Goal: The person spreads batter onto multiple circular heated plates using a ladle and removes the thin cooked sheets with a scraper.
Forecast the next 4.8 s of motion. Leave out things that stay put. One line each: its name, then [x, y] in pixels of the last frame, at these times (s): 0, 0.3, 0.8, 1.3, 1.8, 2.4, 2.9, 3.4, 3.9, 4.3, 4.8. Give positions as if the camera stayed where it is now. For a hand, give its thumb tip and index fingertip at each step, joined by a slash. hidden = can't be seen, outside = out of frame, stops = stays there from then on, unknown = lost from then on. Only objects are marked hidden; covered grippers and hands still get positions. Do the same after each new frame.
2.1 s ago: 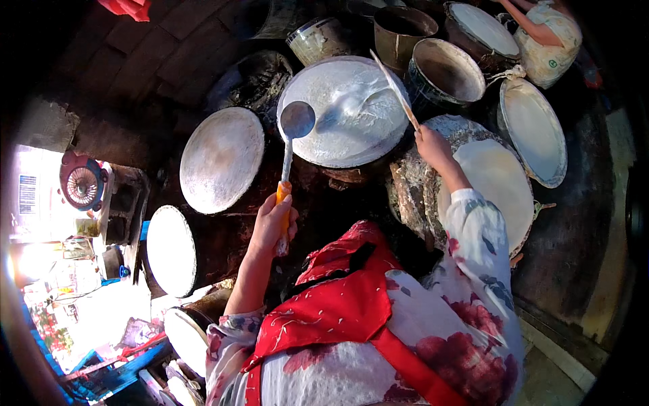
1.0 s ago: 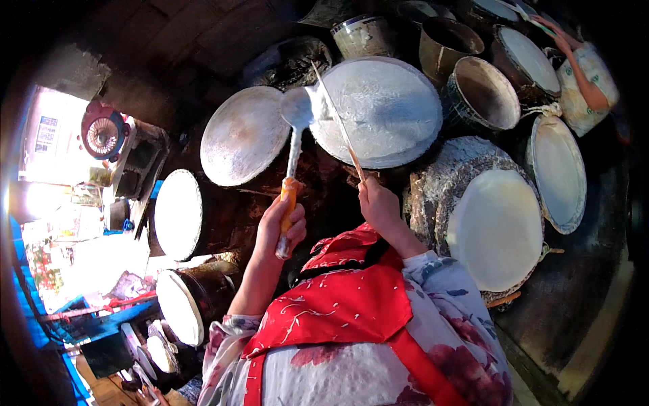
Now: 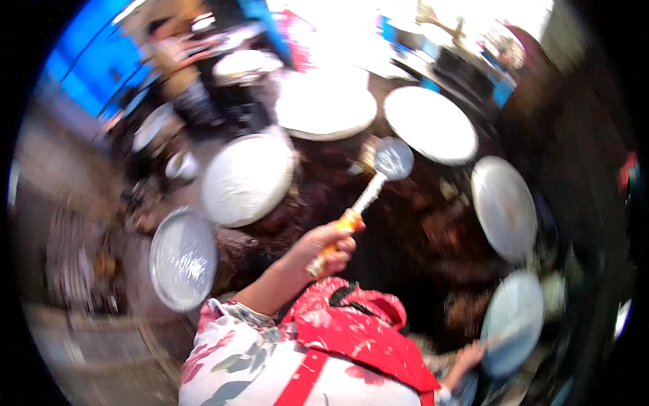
metal ladle with orange handle: [365, 200] [224, 222] [181, 277] [205, 280] [174, 286] [160, 294] [155, 227] [402, 163] [515, 227] [508, 207] [495, 172]
long flat scraper blade: [504, 338] [449, 235] [295, 231] [251, 244] [198, 268] [180, 245] [269, 200] [461, 241] [504, 260] [509, 234] [517, 234]
left hand: [348, 229]/[363, 225] [226, 254]/[238, 241] [190, 289]/[193, 289] [208, 291]/[209, 292] [175, 302]/[180, 297] [176, 306]/[177, 307] [149, 244]/[164, 238] [375, 167]/[397, 181] [504, 239]/[502, 238] [490, 213]/[501, 202] [479, 183]/[488, 169]
right hand: [476, 344]/[470, 342] [429, 274]/[427, 277] [313, 279]/[320, 281] [276, 277]/[282, 276] [222, 290]/[227, 300] [211, 272]/[220, 278] [285, 243]/[285, 255] [435, 272]/[433, 271] [485, 271]/[480, 270] [488, 243]/[489, 246] [499, 248]/[499, 248]

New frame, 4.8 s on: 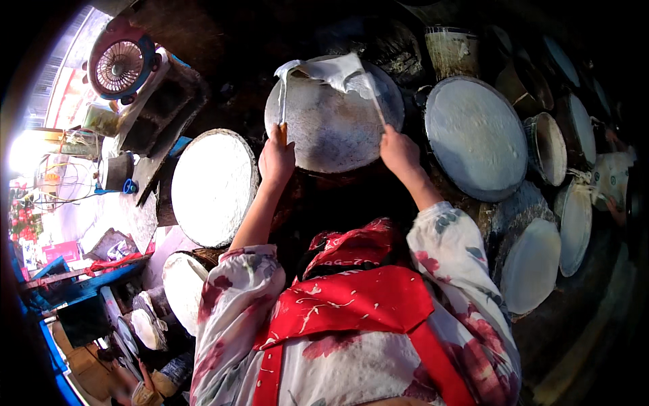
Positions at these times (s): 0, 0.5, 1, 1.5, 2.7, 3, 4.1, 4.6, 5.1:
metal ladle with orange handle: [282, 114] [266, 154] [260, 184] [265, 198] [279, 196] [290, 185] [304, 158] [301, 178] [292, 181]
long flat scraper blade: [375, 101] [334, 104] [333, 113] [337, 84] [366, 163] [372, 160] [361, 120] [393, 105] [347, 120]
left hand: [291, 145]/[275, 124] [281, 188]/[259, 170] [282, 223]/[259, 206] [291, 231]/[268, 217] [297, 238]/[284, 216] [304, 221]/[291, 200] [314, 187]/[311, 175] [310, 204]/[311, 196] [300, 202]/[302, 197]
right hand: [385, 138]/[384, 133] [368, 141]/[366, 135] [387, 132]/[382, 129] [384, 107]/[378, 102] [388, 203]/[383, 206] [387, 199]/[383, 203] [381, 142]/[384, 144] [405, 144]/[406, 146] [388, 152]/[389, 151]

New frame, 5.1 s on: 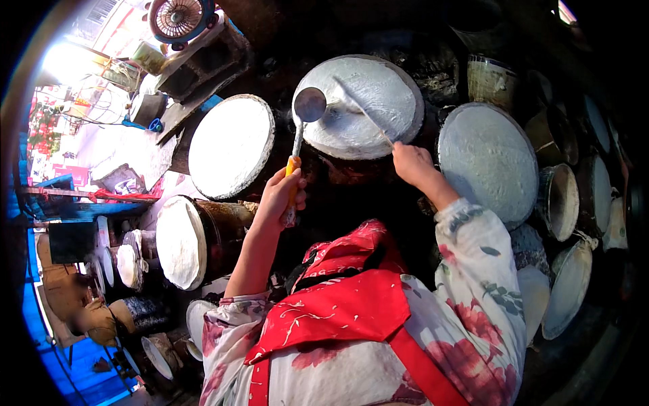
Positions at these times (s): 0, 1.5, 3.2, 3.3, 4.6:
metal ladle with orange handle: [296, 149] [266, 162] [230, 380] [228, 380] [198, 358]
long flat scraper blade: [367, 115] [342, 119] [316, 165] [271, 165] [165, 289]
thin round cooked sheet: [180, 243] [180, 243] [180, 243] [180, 243] [203, 292]
left hand: [298, 170]/[302, 167] [253, 183]/[277, 169] [243, 391]/[242, 382] [242, 392]/[240, 382] [211, 375]/[211, 363]
right hand: [397, 154]/[400, 154] [360, 160]/[368, 166] [331, 200]/[331, 202] [305, 212]/[305, 206] [221, 296]/[220, 292]

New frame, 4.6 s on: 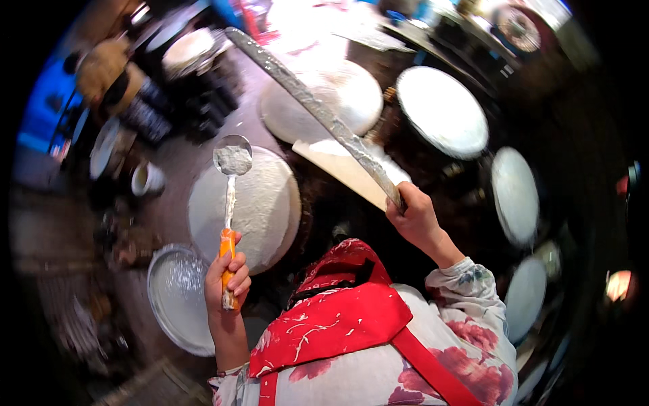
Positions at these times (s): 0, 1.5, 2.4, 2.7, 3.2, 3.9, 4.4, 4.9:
metal ladle with orange handle: [229, 215] [387, 314] [211, 347] [205, 313] [230, 327] [180, 359] [160, 342] [137, 302]
long flat scraper blade: [319, 114] outside [377, 238] [357, 235] [244, 291] [169, 329] [213, 266] [241, 229]
thin round cooked sheet: [350, 168] outside hidden hidden hidden hidden hidden hidden
left hand: [225, 253]/[238, 236] [347, 322]/[369, 327] [227, 360]/[233, 353] [218, 323]/[218, 323] [235, 338]/[244, 335] [193, 368]/[199, 359] [172, 353]/[172, 345] [156, 310]/[161, 308]
right hand: [390, 200]/[396, 197] outside [393, 289]/[395, 293] [379, 292]/[381, 290] [286, 313]/[294, 311] [223, 333]/[235, 333] [264, 297]/[274, 304] [287, 268]/[293, 278]

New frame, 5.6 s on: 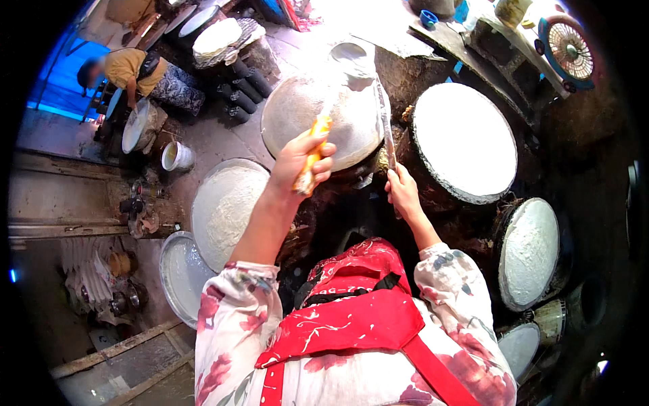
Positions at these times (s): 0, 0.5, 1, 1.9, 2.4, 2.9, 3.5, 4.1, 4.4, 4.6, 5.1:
metal ladle with orange handle: [328, 110] [323, 101] [278, 116] [258, 166] [250, 169] [245, 181] [283, 193] [228, 201] [237, 200] [247, 195] [261, 190]
long flat scraper blade: [387, 130] [361, 107] [365, 99] [313, 110] [330, 81] [308, 98] [387, 154] [325, 177] [354, 157] [362, 153] [348, 159]
left hand: [320, 134]/[329, 130] [332, 132]/[315, 112] [293, 145]/[274, 127] [277, 199]/[258, 186] [274, 208]/[256, 192] [266, 213]/[250, 201] [289, 235]/[271, 211] [247, 242]/[238, 221] [251, 239]/[247, 221] [255, 232]/[259, 219] [263, 222]/[270, 215]
right hand: [389, 173]/[387, 165] [374, 149]/[377, 142] [374, 132]/[374, 133] [361, 129]/[359, 128] [362, 107]/[363, 108] [355, 107]/[357, 109] [425, 202]/[421, 189] [346, 207]/[351, 213] [368, 201]/[369, 206] [381, 195]/[380, 202] [384, 186]/[387, 190]

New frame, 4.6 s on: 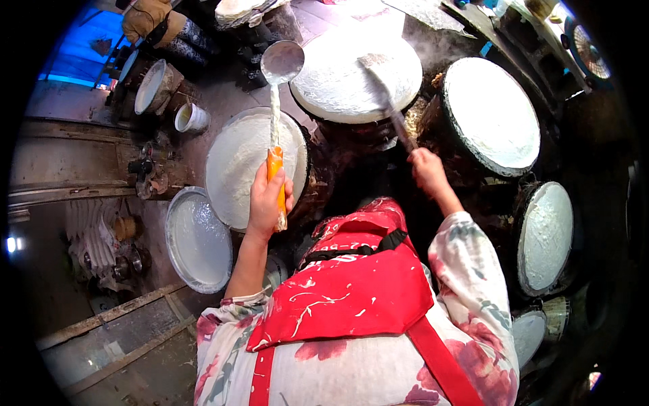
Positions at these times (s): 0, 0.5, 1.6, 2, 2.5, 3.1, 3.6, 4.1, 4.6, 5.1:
metal ladle with orange handle: [276, 132] [290, 130] [302, 127] [302, 120] [315, 111] [297, 116] [247, 128] [189, 212] [179, 273] [183, 289]
long flat scraper blade: [392, 112] [378, 116] [411, 66] [396, 65] [361, 98] [321, 70] [380, 85] [335, 119] [219, 178] [238, 93]
left hand: [281, 171]/[285, 160] [290, 162]/[297, 157] [297, 158]/[305, 154] [302, 145]/[307, 142] [321, 135]/[320, 134] [293, 138]/[305, 133] [242, 156]/[260, 143] [190, 232]/[202, 215] [184, 291]/[189, 279] [188, 309]/[193, 298]
right hand: [409, 155]/[407, 162] [413, 146]/[414, 152] [419, 104]/[418, 106] [418, 98]/[419, 101] [387, 135]/[392, 140] [368, 129]/[373, 128] [401, 115]/[405, 119] [381, 144]/[388, 143] [263, 186]/[270, 182] [279, 109]/[276, 101]

